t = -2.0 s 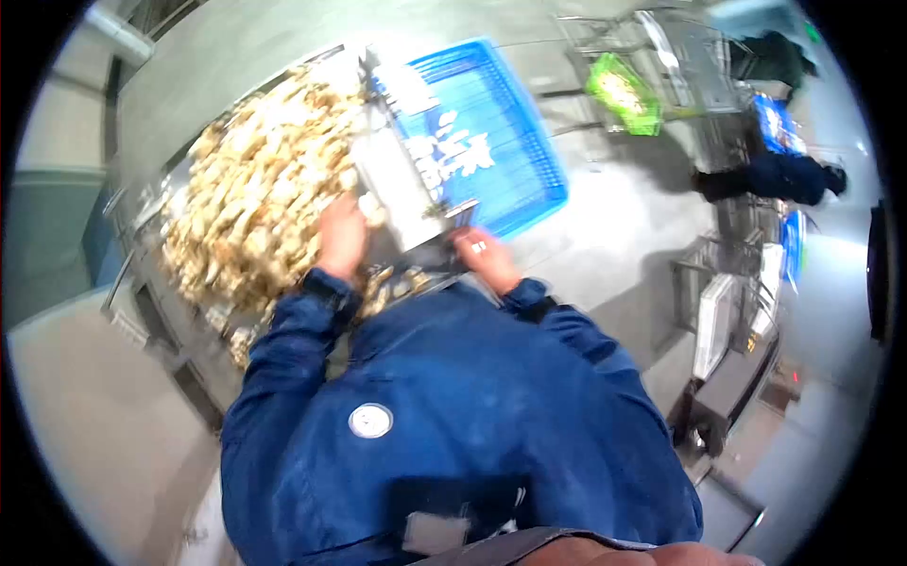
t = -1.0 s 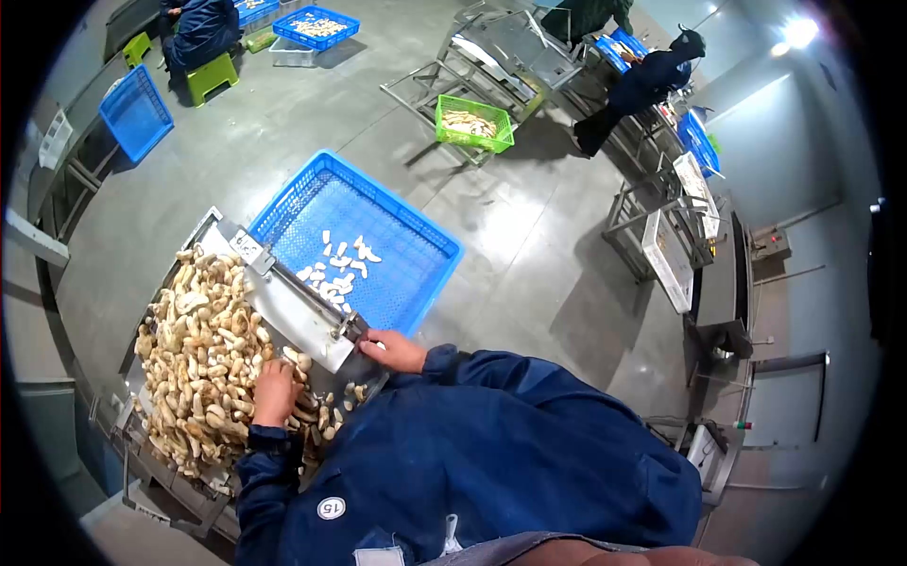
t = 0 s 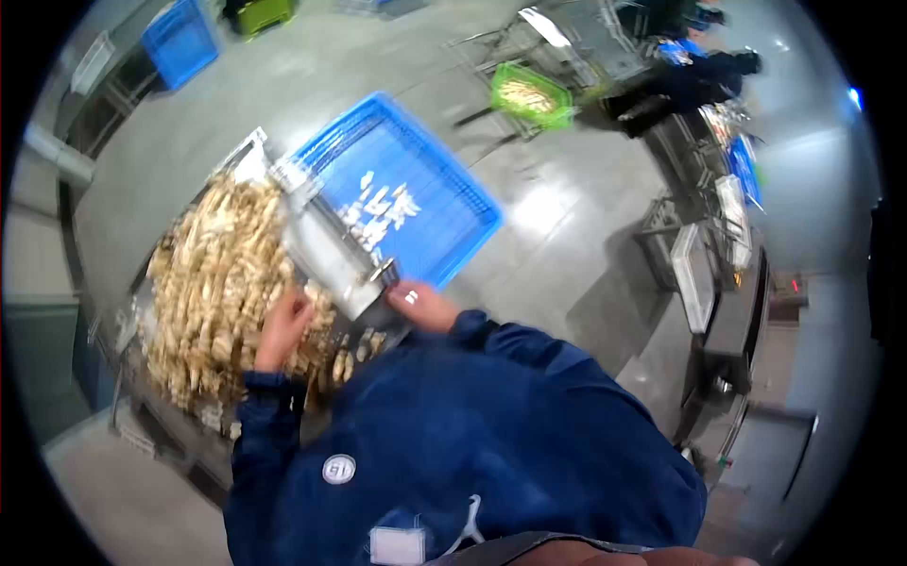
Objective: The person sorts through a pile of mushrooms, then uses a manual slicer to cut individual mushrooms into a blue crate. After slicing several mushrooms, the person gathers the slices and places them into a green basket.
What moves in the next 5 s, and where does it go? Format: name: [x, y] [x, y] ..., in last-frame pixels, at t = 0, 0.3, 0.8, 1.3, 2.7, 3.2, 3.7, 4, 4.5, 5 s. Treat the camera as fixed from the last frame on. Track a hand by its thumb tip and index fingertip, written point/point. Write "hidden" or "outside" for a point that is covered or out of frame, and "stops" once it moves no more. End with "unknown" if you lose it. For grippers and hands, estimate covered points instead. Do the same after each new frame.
metal slicer blade lever: [354, 255] [359, 232] stops
small pale mushroom: [300, 299] [314, 250] [331, 240] [331, 237] [335, 233] hidden hidden hidden hidden hidden
plump cream mushroom: [319, 299] [319, 299] [319, 299] [319, 299] [319, 299] [319, 299] [315, 290] [309, 256] [322, 246] [333, 243]
left hand: [311, 308]/[306, 303] [317, 245]/[322, 247] [328, 231]/[328, 237] [330, 236]/[328, 233] [338, 234]/[334, 233] [296, 245]/[295, 238] [326, 294]/[306, 288] [316, 266]/[305, 257] [336, 244]/[318, 237] [321, 253]/[314, 250]

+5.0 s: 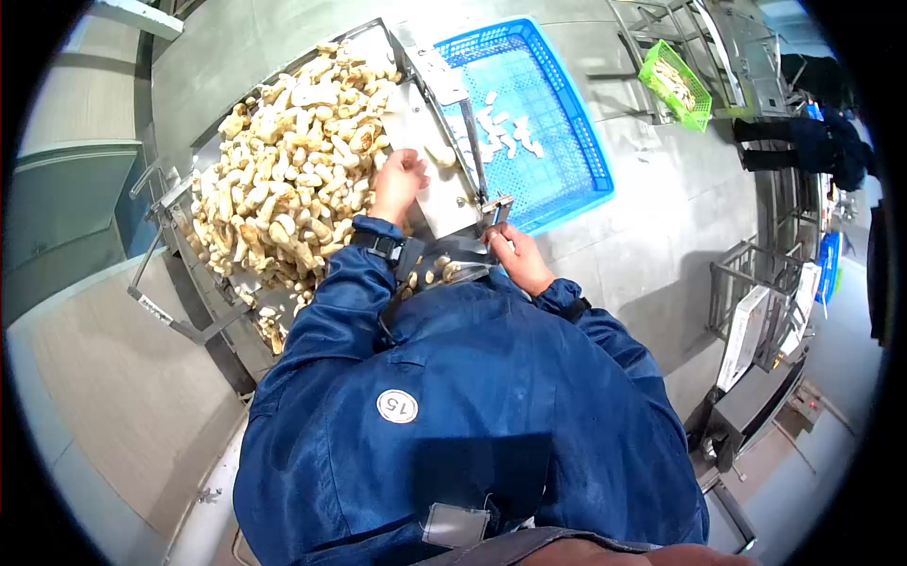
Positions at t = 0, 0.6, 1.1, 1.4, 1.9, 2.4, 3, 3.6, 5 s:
left hand: [424, 161]/[417, 154] [447, 155]/[425, 133] [445, 159]/[431, 134] [445, 158]/[433, 133] [446, 153]/[428, 130] [449, 148]/[432, 127] [440, 147]/[428, 129] [447, 149]/[437, 131] [447, 147]/[437, 135]

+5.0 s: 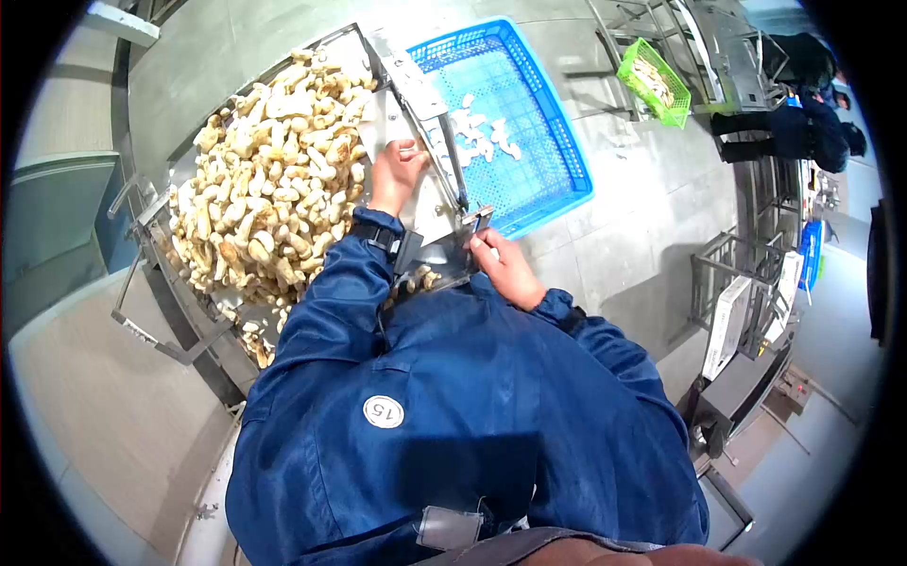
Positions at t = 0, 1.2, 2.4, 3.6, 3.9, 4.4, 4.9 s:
left hand: [424, 156]/[414, 143] [437, 152]/[425, 147] [387, 242]/[389, 224] [418, 153]/[414, 151] [421, 149]/[414, 149] [422, 153]/[418, 153] [425, 155]/[421, 155]

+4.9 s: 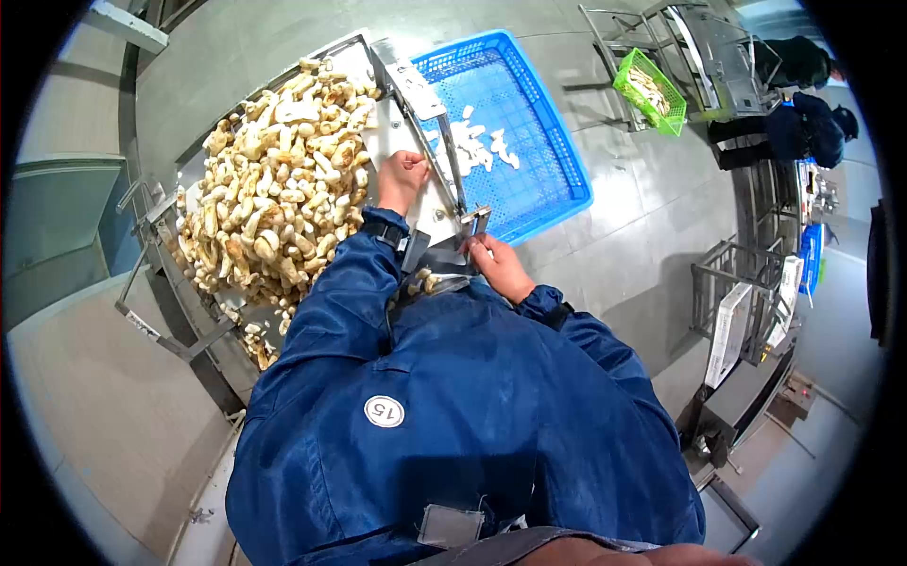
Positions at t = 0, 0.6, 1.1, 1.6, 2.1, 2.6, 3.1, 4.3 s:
metal slicer blade lever: [455, 168] [454, 168] [456, 170] [435, 183] [442, 178] [456, 168] stops
left hand: [426, 161]/[423, 162] [423, 157]/[430, 166] [367, 210]/[366, 203] [369, 269]/[379, 258] [416, 165]/[411, 163] [421, 168]/[413, 157] stops
right hand: [471, 245]/[463, 251] [469, 248]/[465, 249] [468, 249]/[464, 249] [462, 254]/[460, 254] [465, 249]/[463, 247] [469, 243]/[467, 246] [479, 224]/[467, 236] [479, 225]/[467, 236]

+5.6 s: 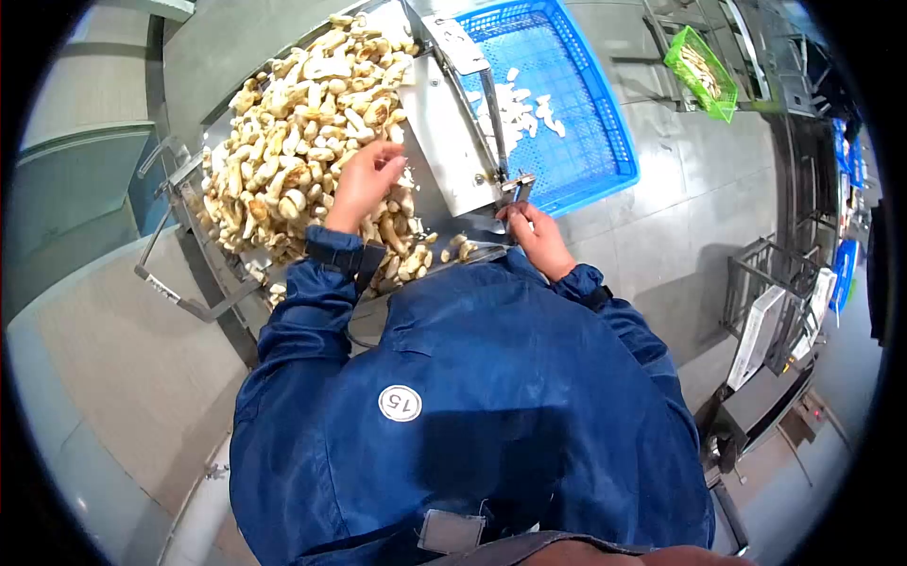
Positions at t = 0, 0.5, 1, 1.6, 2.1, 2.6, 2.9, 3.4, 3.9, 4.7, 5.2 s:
pale tan mushroom: hidden [409, 179] [447, 134] [457, 121] [460, 122] [463, 123] [466, 120] [471, 115] [455, 138] [461, 122] [462, 116]
left hand: [402, 161]/[401, 150] [417, 199]/[409, 183] [449, 141]/[448, 134] [464, 121]/[456, 116] [463, 119]/[458, 115] [464, 120]/[462, 121] [467, 116]/[465, 116] [470, 112]/[465, 118] [450, 112]/[449, 113] [463, 118]/[460, 117] [461, 111]/[458, 112]

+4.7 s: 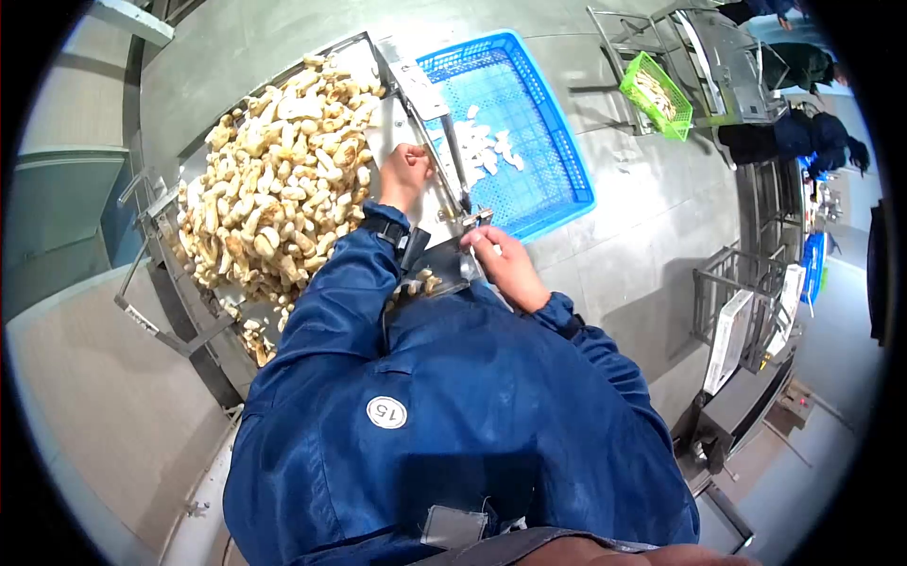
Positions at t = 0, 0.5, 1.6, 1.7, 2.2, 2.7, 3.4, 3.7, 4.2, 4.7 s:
metal slicer blade lever: [458, 164] [457, 171] [453, 170] [453, 184] [458, 168] [457, 167] [457, 166] [458, 169] [453, 184] [455, 169]
small cream mushroom: hidden hidden hidden hidden hidden [401, 270] [414, 165] [422, 163] [427, 165] [418, 166]
left hand: [426, 157]/[423, 156] [424, 151]/[421, 152] [437, 136]/[428, 130] [444, 131]/[436, 120] [387, 236]/[385, 231] [400, 273]/[395, 267] [417, 163]/[409, 158] [422, 154]/[412, 153] [426, 156]/[418, 152] [421, 156]/[419, 154]

